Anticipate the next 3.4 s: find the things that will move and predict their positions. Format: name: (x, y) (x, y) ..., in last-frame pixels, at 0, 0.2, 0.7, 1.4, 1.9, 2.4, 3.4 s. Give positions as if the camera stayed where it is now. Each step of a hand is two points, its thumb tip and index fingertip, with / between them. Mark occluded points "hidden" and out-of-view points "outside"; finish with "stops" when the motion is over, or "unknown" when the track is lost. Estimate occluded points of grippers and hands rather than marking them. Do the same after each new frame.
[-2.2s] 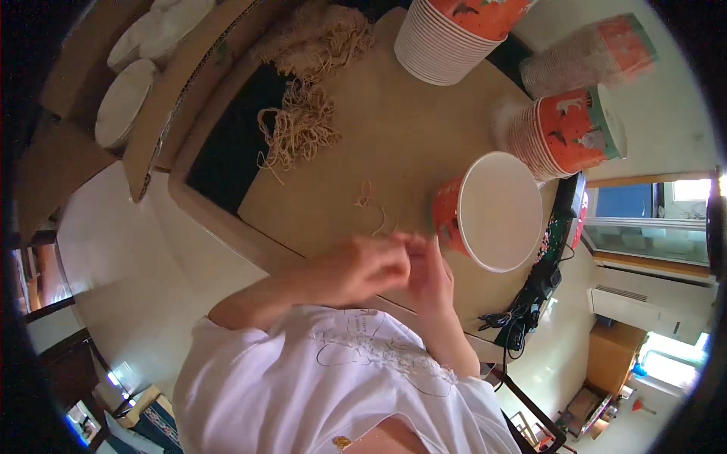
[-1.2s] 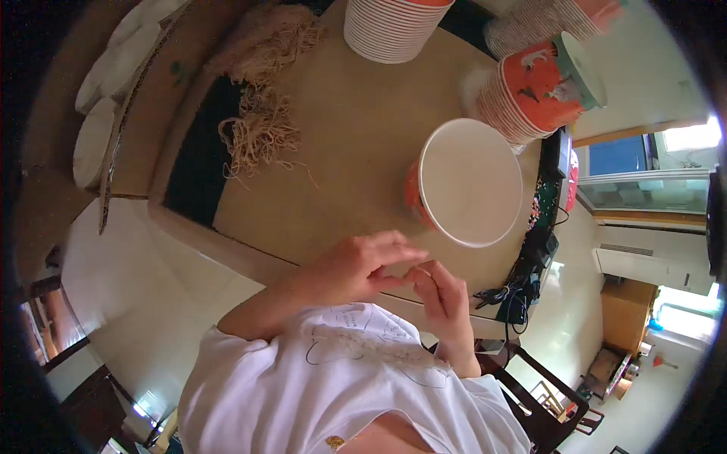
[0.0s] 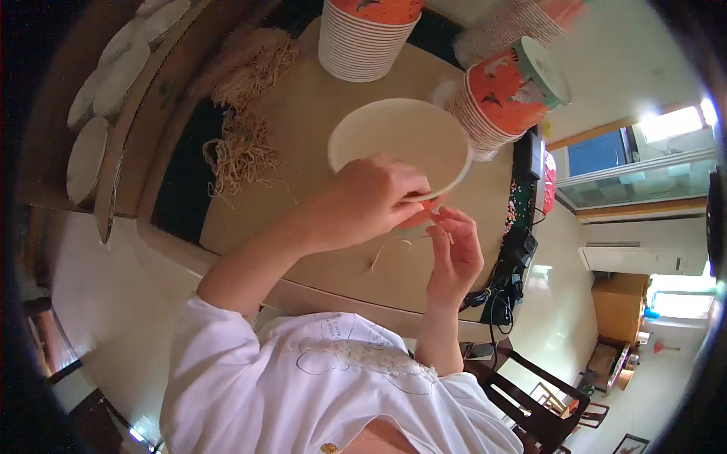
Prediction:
orange paper bucket with white inside: (401, 153) (392, 163) (383, 159) (382, 153) (399, 153) (390, 149) (395, 161)
piece of tan twine: (407, 241) (411, 239) (394, 241) (390, 245) (413, 243) (405, 237) (421, 233)
left hand: (412, 210)/(417, 198) (414, 208)/(416, 194) (403, 201)/(408, 192) (426, 204)/(439, 190) (428, 196)/(426, 191) (412, 204)/(424, 188) (427, 196)/(423, 195)
right hand: (432, 229)/(437, 224) (435, 217)/(442, 212) (426, 208)/(432, 203) (442, 205)/(437, 202) (436, 207)/(442, 204) (426, 205)/(432, 205) (433, 229)/(442, 222)

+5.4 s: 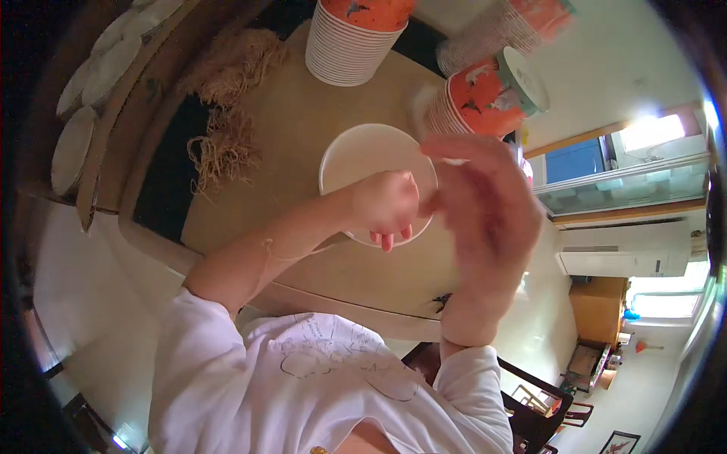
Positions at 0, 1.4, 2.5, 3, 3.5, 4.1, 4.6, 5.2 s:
piece of tan twine: (301, 253) (415, 253) (417, 231) (420, 230) (400, 230) (410, 230) stops
left hand: (411, 204)/(414, 202) (405, 295)/(403, 293) (409, 241)/(405, 233) (414, 239)/(406, 238) (415, 216)/(412, 230) (416, 223)/(410, 232) (414, 222)/(408, 229) (406, 227)/(406, 228)
right hand: (438, 172)/(439, 155) (420, 232)/(425, 230) (419, 224)/(413, 218) (426, 230)/(430, 224) (416, 233)/(420, 221) (417, 235)/(421, 229) (411, 236)/(418, 233) (415, 233)/(433, 226)

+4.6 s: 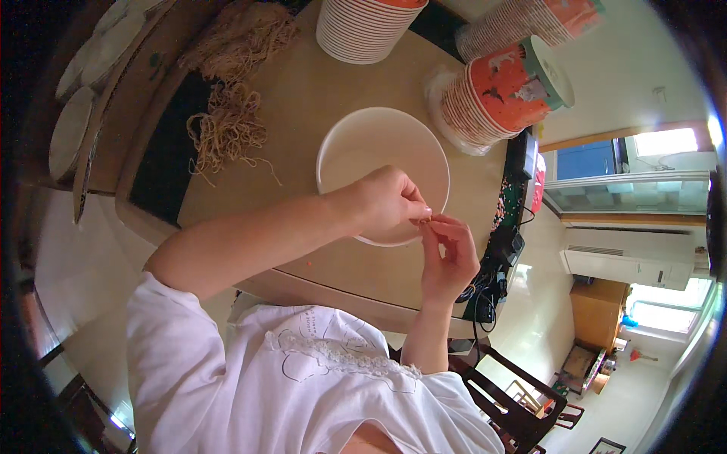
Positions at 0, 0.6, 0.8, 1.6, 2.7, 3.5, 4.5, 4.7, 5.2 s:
orange paper bucket with white inside: (383, 173) (383, 173) (383, 173) (383, 173) (385, 177) (389, 182) (385, 180) (387, 181) (408, 194)
piece of tan twine: (425, 221) (427, 220) (428, 220) (426, 222) (425, 216) (426, 220) hidden hidden (412, 249)
left hand: (428, 213)/(421, 220) (420, 218)/(420, 219) (419, 220)/(418, 216) (419, 210)/(416, 208) (421, 207)/(416, 204) (426, 213)/(420, 212) (429, 219)/(424, 212) (422, 233)/(417, 223) (423, 197)/(434, 190)
right hand: (424, 227)/(432, 225) (428, 224)/(447, 218) (429, 224)/(446, 220) (430, 224)/(438, 219) (422, 224)/(428, 219) (425, 226)/(428, 224) (432, 234)/(435, 228) (429, 246)/(433, 240) (414, 260)/(418, 256)

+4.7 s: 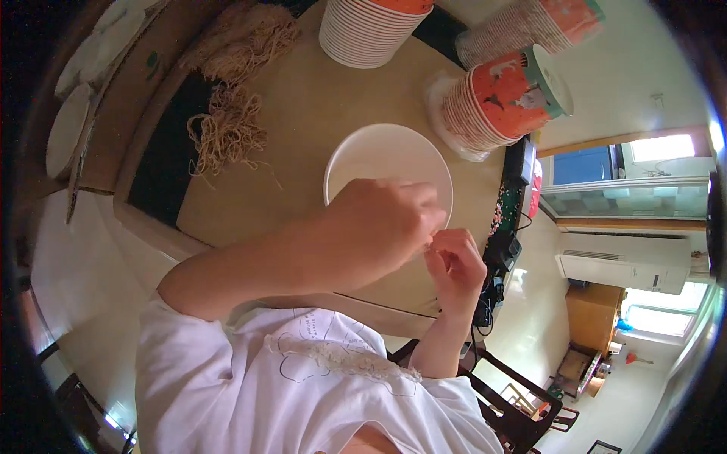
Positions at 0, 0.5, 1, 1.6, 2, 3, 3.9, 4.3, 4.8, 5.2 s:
orange paper bucket with white inside: (389, 187) (410, 200) (421, 214) (421, 218) (417, 235) (377, 214) (391, 169) (398, 166) stops
piece of tan twine: hidden (412, 254) (411, 259) (411, 271) (433, 269) (332, 199) (348, 156) (359, 152) stops
left hand: (423, 239)/(418, 229) (425, 204)/(436, 197) (430, 225)/(446, 207) (395, 282)/(391, 273) (376, 276)/(374, 268) (417, 254)/(430, 227) (417, 223)/(423, 213) (421, 216)/(425, 202) (426, 219)/(427, 207) (424, 216)/(430, 206)
right hand: (428, 251)/(432, 245) (413, 265)/(418, 261) (412, 268)/(412, 257) (430, 264)/(428, 269) (513, 259)/(506, 266) (481, 262)/(477, 265) (434, 226)/(432, 219) (433, 225)/(432, 215) (440, 221)/(441, 213) (448, 222)/(441, 222)

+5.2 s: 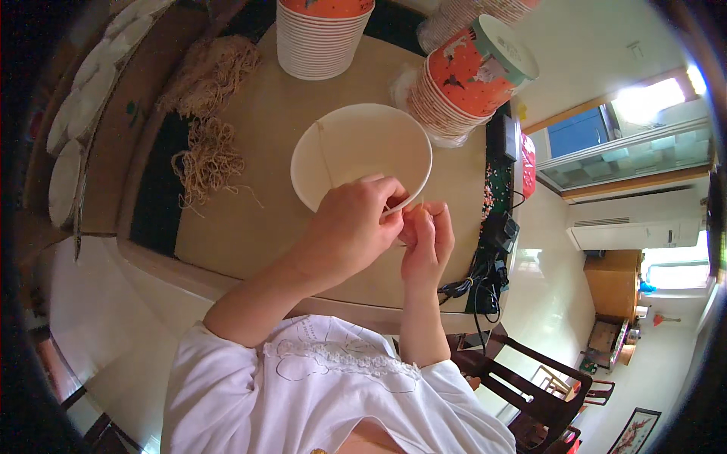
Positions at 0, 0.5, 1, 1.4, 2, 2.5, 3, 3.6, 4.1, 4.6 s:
orange paper bucket with white inside: (361, 162) (362, 163) (364, 163) (367, 166) (362, 185) (362, 185) (363, 193) stops
piece of tan twine: (326, 159) (326, 159) (331, 162) (334, 170) (403, 219) (410, 216) (333, 180) (340, 192) (337, 164) (341, 163)
left hand: (393, 211)/(398, 200) (397, 214)/(403, 200) (398, 220)/(402, 205) (403, 218)/(404, 212) (396, 213)/(391, 205) (407, 209)/(399, 201) (413, 231)/(414, 198) (401, 237)/(398, 234) (411, 238)/(411, 225) (412, 242)/(411, 237)
right hand: (421, 212)/(414, 214) (418, 212)/(410, 219) (415, 213)/(408, 221) (416, 214)/(408, 220) (418, 234)/(414, 227) (413, 223)/(417, 209) (411, 218)/(410, 217) (428, 208)/(426, 203) (421, 222)/(421, 214) (420, 234)/(421, 226)

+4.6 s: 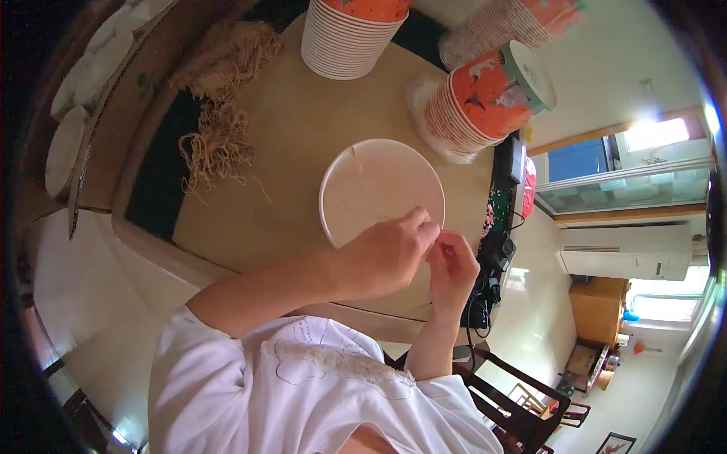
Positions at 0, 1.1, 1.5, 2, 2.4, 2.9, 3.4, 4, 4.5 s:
orange paper bucket with white inside: (382, 202) (379, 202) (381, 203) (380, 203) (383, 207) (377, 219) (377, 219) (378, 216) (373, 224)
piece of tan twine: (359, 166) (423, 242) (422, 241) (418, 240) (421, 236) (425, 234) (422, 234) (432, 242) (439, 241)
left hand: (421, 253)/(421, 248) (419, 243)/(415, 241) (413, 237)/(413, 235) (415, 230)/(411, 227) (414, 230)/(410, 225) (415, 230)/(410, 227) (418, 225)/(410, 221) (414, 244)/(409, 239) (435, 241)/(430, 240)
right hand: (428, 245)/(430, 237) (425, 251)/(430, 239) (423, 245)/(428, 240) (415, 248)/(425, 241) (415, 241)/(421, 238) (423, 238)/(426, 237) (422, 243)/(424, 243) (439, 244)/(446, 241) (431, 250)/(440, 243)

